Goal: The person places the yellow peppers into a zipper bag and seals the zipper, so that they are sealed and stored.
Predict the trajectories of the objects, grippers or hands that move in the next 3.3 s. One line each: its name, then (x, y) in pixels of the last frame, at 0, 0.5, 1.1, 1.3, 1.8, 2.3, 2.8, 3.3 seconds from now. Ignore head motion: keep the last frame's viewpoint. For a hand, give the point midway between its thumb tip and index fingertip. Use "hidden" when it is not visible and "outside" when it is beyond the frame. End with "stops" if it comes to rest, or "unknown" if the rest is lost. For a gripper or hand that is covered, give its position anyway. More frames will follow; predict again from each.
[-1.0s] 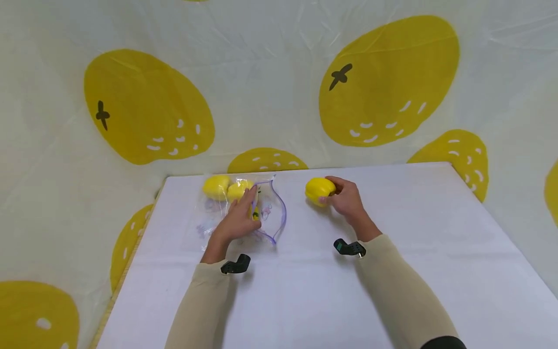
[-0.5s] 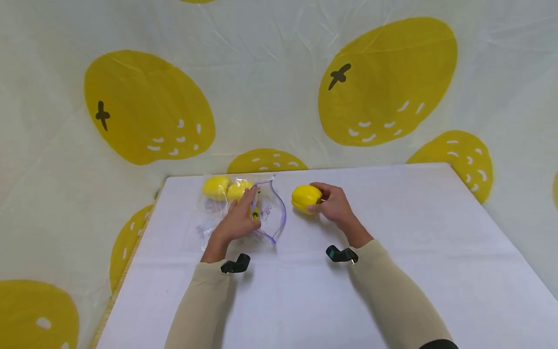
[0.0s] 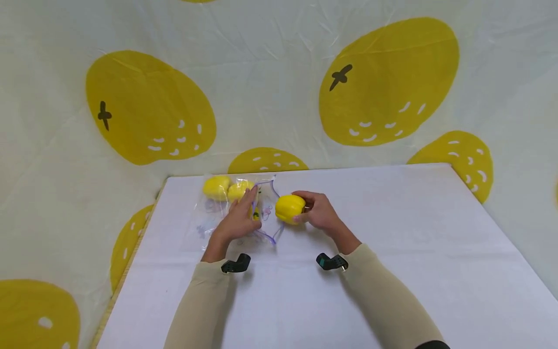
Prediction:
yellow bell pepper: (289, 208) (275, 213) (272, 214) (272, 214) (265, 213) (261, 211) (258, 212) (254, 212)
yellow bell pepper: (254, 212) (254, 212) (243, 212) (239, 211) (230, 211) (226, 209) (223, 209) (220, 207)
right hand: (298, 207) (282, 209) (281, 211) (280, 212) (274, 211) (269, 210) (267, 211) (262, 212)

